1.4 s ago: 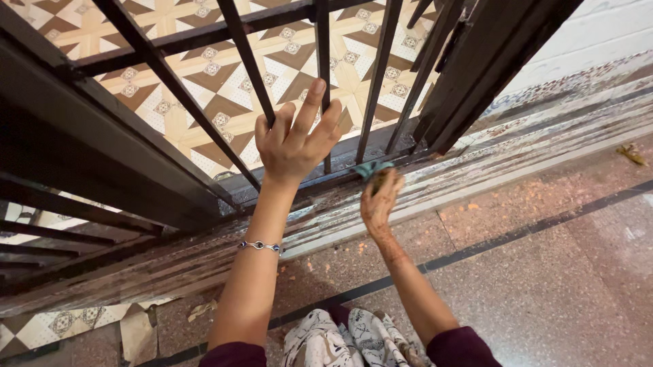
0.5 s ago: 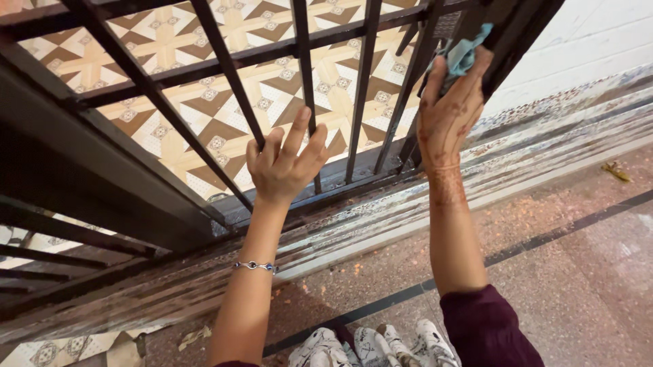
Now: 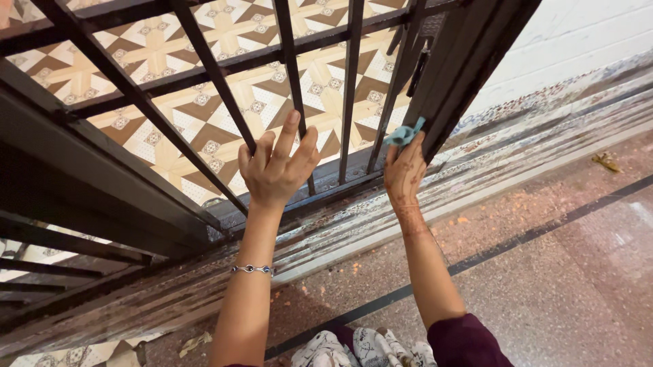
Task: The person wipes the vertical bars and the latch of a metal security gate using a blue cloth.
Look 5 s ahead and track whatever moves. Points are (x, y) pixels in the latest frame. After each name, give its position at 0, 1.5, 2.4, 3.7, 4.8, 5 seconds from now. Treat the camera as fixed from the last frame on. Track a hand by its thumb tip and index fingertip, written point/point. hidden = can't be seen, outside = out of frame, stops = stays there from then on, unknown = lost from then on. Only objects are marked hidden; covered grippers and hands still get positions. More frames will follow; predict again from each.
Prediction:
blue cleaning cloth: (404, 135) (387, 146) (343, 106) (335, 122) (326, 167) (326, 171)
left hand: (305, 139)/(310, 128) (309, 134)/(313, 128) (310, 140)/(315, 132) (310, 145)/(297, 145) (300, 166)/(289, 158) (299, 161)/(290, 156)
right hand: (394, 141)/(422, 129) (368, 165)/(370, 151) (350, 99)/(354, 89) (334, 133)/(349, 106) (305, 181)/(315, 167) (300, 184)/(314, 168)

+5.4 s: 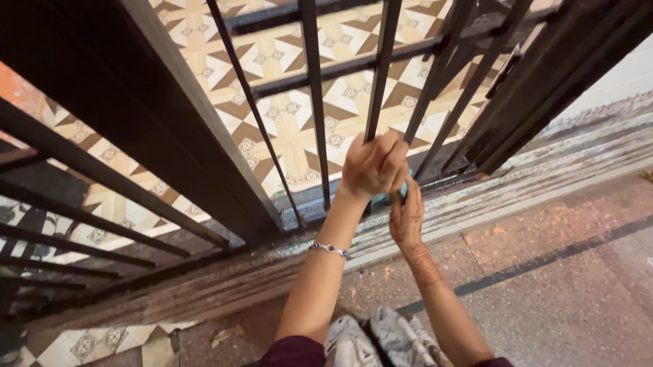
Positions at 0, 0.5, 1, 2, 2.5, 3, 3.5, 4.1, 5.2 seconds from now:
blue cleaning cloth: (399, 188) (390, 122) (370, 170) (353, 137) (356, 179) (353, 196) (374, 201) (333, 170) (329, 249)
left hand: (403, 152)/(405, 145) (347, 163)/(329, 149) (335, 166)/(318, 152) (321, 185)/(317, 171) (321, 179)/(339, 172) (314, 182)/(338, 180) (322, 204)/(332, 212) (339, 225)/(330, 219) (317, 259)/(320, 230)
right hand: (395, 189)/(403, 173) (385, 133)/(405, 106) (362, 170)/(366, 160) (351, 139)/(364, 120) (341, 179)/(356, 167) (339, 198)/(354, 181) (367, 204)/(376, 183) (318, 164)/(325, 143) (320, 264)/(325, 239)

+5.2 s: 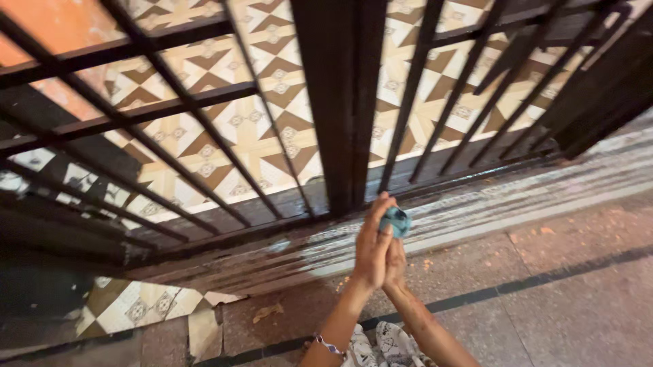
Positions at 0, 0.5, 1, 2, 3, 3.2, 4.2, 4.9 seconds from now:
blue cleaning cloth: (395, 221) (354, 240) (331, 243) (376, 193) (330, 174) (325, 150) (329, 201) (326, 159)
left hand: (390, 226)/(391, 201) (369, 243)/(349, 215) (343, 244)/(326, 220) (373, 202)/(394, 186) (340, 189)/(299, 170) (339, 152)/(313, 135) (333, 206)/(314, 188) (336, 162)/(319, 147)
right hand: (382, 236)/(386, 213) (362, 239)/(355, 215) (435, 212)/(439, 193) (406, 159)/(421, 143) (366, 178)/(395, 152) (367, 185)/(393, 159) (367, 189)/(382, 168) (370, 191)/(386, 172)

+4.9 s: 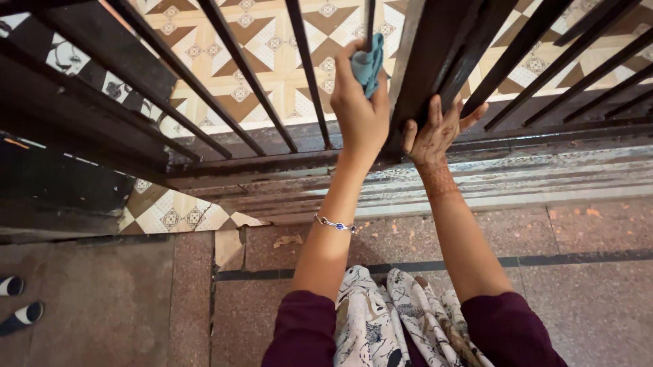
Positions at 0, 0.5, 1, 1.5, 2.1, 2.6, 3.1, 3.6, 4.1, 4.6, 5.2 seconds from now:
blue cleaning cloth: (368, 65) (371, 120) (379, 58) (380, 97) (365, 131) (316, 25) (323, 90) (307, 131) (261, 9) (302, 89) (270, 127)
left hand: (379, 71)/(362, 48) (378, 124)/(362, 107) (395, 63)/(370, 37) (390, 99)/(374, 80) (367, 143)/(353, 111) (328, 22)/(309, 16) (333, 89)/(320, 84) (311, 138)/(300, 118) (269, 11)/outside (304, 91)/(294, 70) (275, 137)/(256, 109)
right hand: (410, 120)/(434, 97) (418, 113)/(440, 89) (423, 125)/(443, 106) (425, 123)/(447, 103) (425, 123)/(445, 103) (385, 99)/(397, 71) (356, 82)/(370, 58) (364, 70)/(371, 53) (314, 24)/(348, 2) (343, 19)/(346, 13) (328, 31)/(340, 13)

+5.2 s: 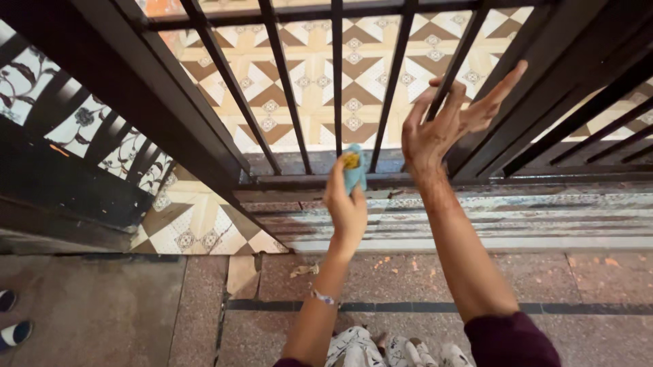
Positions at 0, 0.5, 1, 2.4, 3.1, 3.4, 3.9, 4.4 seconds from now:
blue cleaning cloth: (354, 168) (351, 106) (354, 148) (335, 139) (262, 108) (282, 110) (306, 149) (229, 132)
left hand: (355, 178)/(345, 151) (358, 102)/(348, 94) (360, 146)/(353, 132) (343, 137)/(336, 126) (279, 122)/(252, 96) (287, 109)/(276, 94) (307, 150)/(302, 137) (257, 145)/(215, 117)
right hand: (429, 88)/(443, 73) (391, 102)/(406, 104) (394, 80)/(405, 90) (365, 108)/(381, 92) (363, 117)/(375, 105) (364, 120)/(375, 105) (370, 111)/(378, 98) (345, 119)/(404, 115)

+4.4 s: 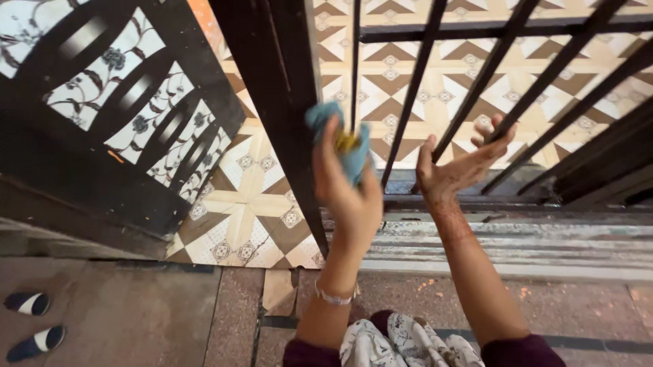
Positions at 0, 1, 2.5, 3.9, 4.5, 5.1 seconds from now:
blue cleaning cloth: (342, 141) (353, 169) (337, 202) (378, 210) (439, 212) hidden
left hand: (364, 156)/(334, 124) (358, 181)/(348, 158) (329, 216)/(326, 200) (385, 222)/(375, 212) (418, 229)/(421, 203) (357, 212)/(356, 202)
right hand: (434, 136)/(512, 136) (434, 132)/(518, 134) (445, 144)/(528, 134) (440, 187)/(492, 158) (445, 220)/(450, 203) (362, 201)/(362, 177)

